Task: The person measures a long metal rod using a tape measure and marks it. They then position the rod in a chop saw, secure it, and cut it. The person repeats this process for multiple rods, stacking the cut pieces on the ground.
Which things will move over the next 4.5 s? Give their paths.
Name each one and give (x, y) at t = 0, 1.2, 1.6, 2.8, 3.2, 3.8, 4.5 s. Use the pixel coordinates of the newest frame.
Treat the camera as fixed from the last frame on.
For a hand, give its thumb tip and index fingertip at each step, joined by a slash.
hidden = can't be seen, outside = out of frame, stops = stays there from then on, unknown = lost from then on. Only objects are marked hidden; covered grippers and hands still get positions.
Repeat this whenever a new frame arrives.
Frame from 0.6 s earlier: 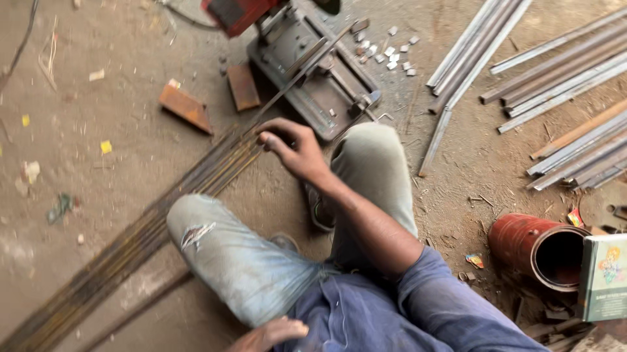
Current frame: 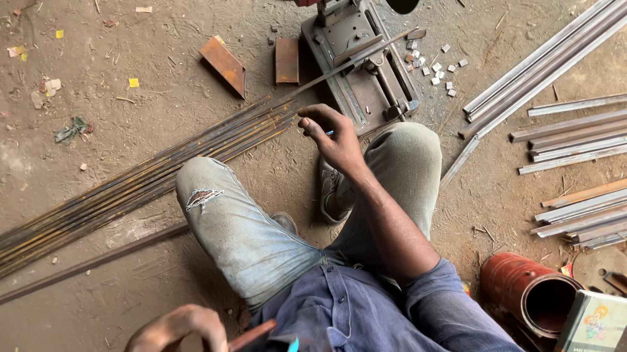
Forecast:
smartphone in red case: (251, 335) (242, 230) (256, 199) hidden hidden hidden hidden
left hand: (243, 329)/(255, 311) (211, 222)/(243, 207) (244, 196)/(258, 186) unknown
right hand: (304, 121)/(301, 112) (281, 256)/(283, 248) (276, 241)/(275, 232) unknown

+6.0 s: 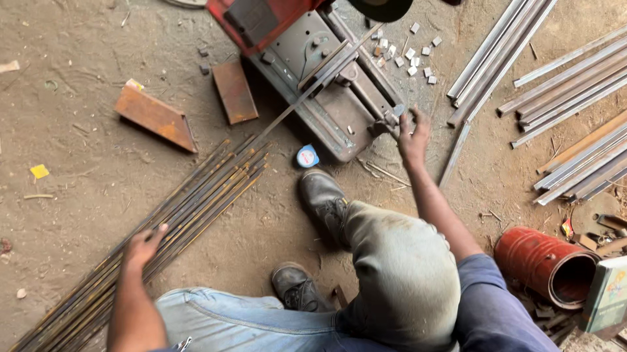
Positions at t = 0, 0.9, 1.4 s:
long thin metal rod: (250, 145) (239, 151) (234, 163)
chop saw vise screw with crank handle: (394, 132) (387, 139) (390, 150)
left hand: (170, 223)/(152, 227) (222, 168)/(215, 164) (218, 183)/(205, 187)
right hand: (404, 117)/(409, 112) (383, 129)/(394, 118) (342, 142)/(348, 124)

